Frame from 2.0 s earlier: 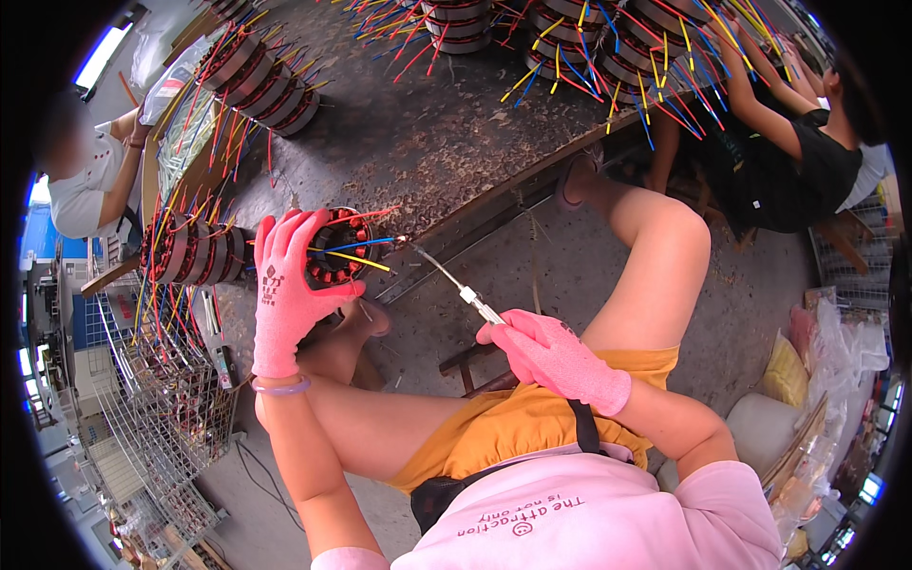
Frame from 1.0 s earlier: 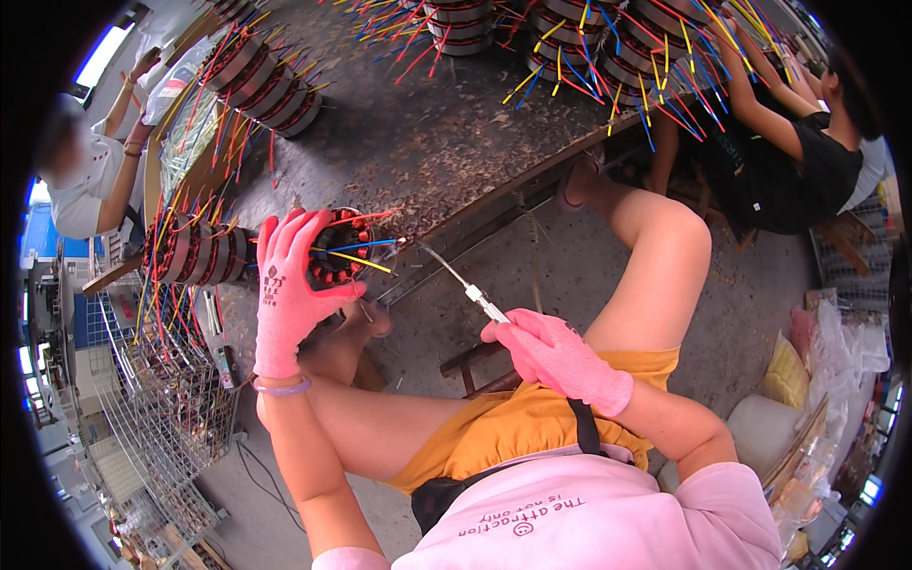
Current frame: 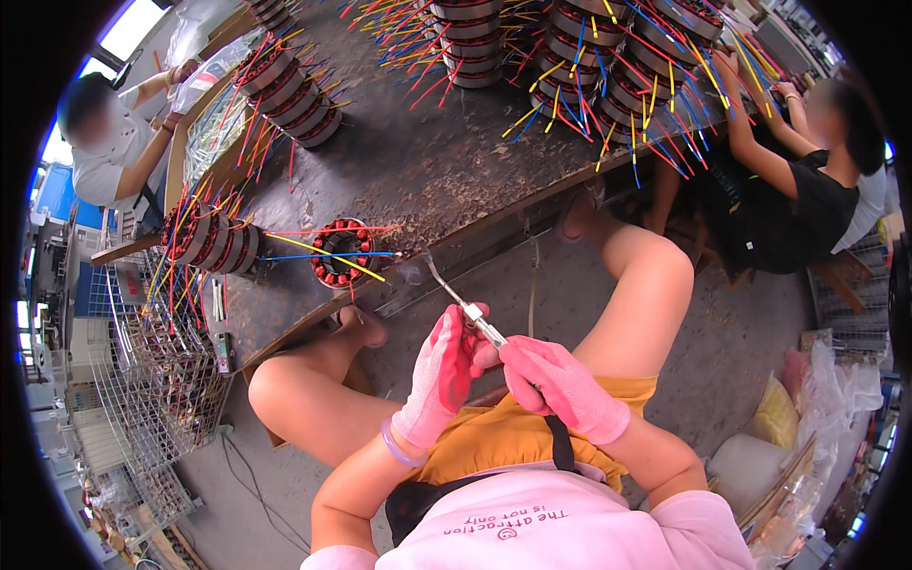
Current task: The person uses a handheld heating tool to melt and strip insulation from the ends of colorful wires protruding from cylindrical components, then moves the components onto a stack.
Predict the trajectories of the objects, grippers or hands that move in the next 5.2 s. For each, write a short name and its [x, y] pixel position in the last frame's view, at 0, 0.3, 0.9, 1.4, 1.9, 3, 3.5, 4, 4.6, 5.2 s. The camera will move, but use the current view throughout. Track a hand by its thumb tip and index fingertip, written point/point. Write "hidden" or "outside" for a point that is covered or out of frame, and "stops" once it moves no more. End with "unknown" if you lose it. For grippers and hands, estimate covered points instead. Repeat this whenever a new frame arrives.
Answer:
left hand: [450, 305]/[487, 310] [452, 306]/[491, 321] [451, 306]/[489, 317] [453, 309]/[493, 309] [453, 308]/[490, 314] [345, 300]/[340, 214] stops
right hand: [508, 346]/[481, 368] [508, 351]/[482, 369] [513, 346]/[486, 369] [512, 347]/[484, 367] [511, 349]/[483, 367] [501, 331]/[486, 340] [492, 341]/[478, 354] stops

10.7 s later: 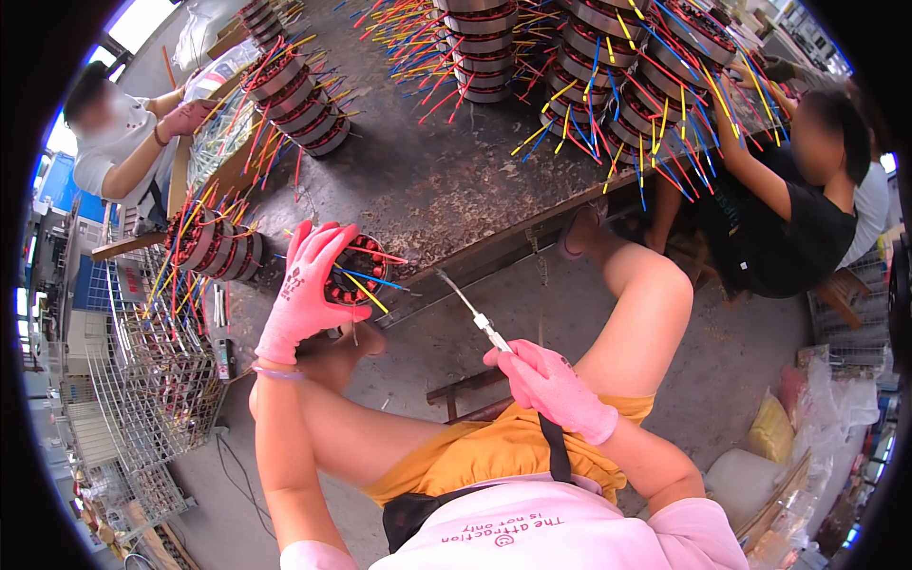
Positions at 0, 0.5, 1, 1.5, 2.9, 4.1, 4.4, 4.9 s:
slim metal gas torch: [484, 325] [470, 323] [471, 323] [471, 323] [479, 322] [523, 282] [524, 291] [492, 313]
ring stator with colored wires: [351, 271] [351, 270] [353, 268] [351, 269] [350, 272] [259, 54] [255, 63] [255, 63]
left hand: [362, 310]/[355, 229] [356, 308]/[353, 227] [356, 307]/[354, 226] [355, 305]/[354, 226] [362, 307]/[353, 228] [263, 65]/[246, 41] [193, 92]/[178, 76] [208, 240]/[173, 206]
right hand: [503, 359]/[490, 368] [490, 356]/[480, 367] [492, 358]/[482, 369] [491, 357]/[480, 368] [500, 352]/[485, 359] [545, 321]/[523, 327] [548, 326]/[525, 332] [517, 350]/[497, 355]

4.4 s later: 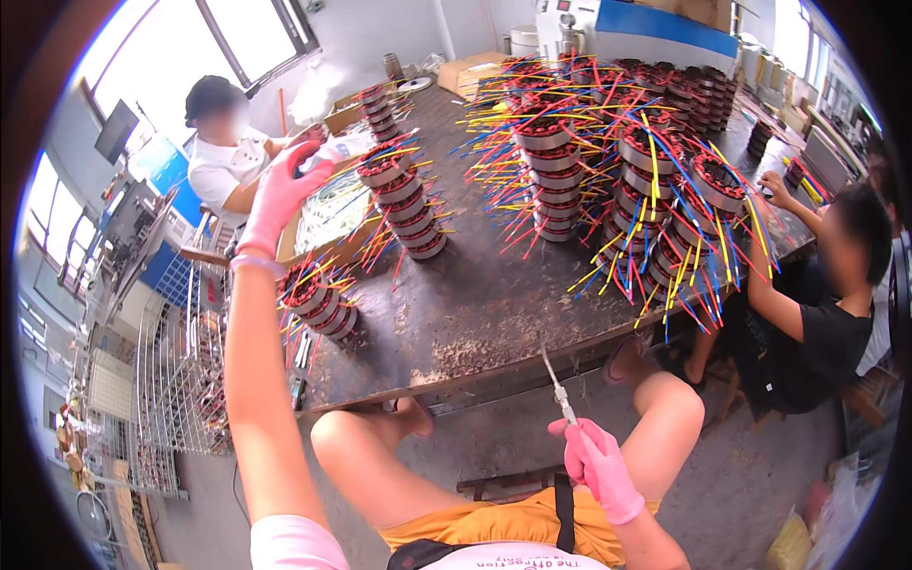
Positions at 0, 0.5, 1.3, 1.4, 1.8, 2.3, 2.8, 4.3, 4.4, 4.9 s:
slim metal gas torch: [561, 398] [534, 409] [513, 430] [512, 429] [508, 427] stops
ring stator with colored wires: [305, 292] [302, 286] [421, 352] stops
left hand: [336, 174]/[321, 150] [323, 296]/[295, 255] [434, 377]/[419, 316] stops
right hand: [574, 425]/[557, 429] [547, 439]/[531, 442] [523, 457]/[513, 466] [523, 457]/[513, 466] stops

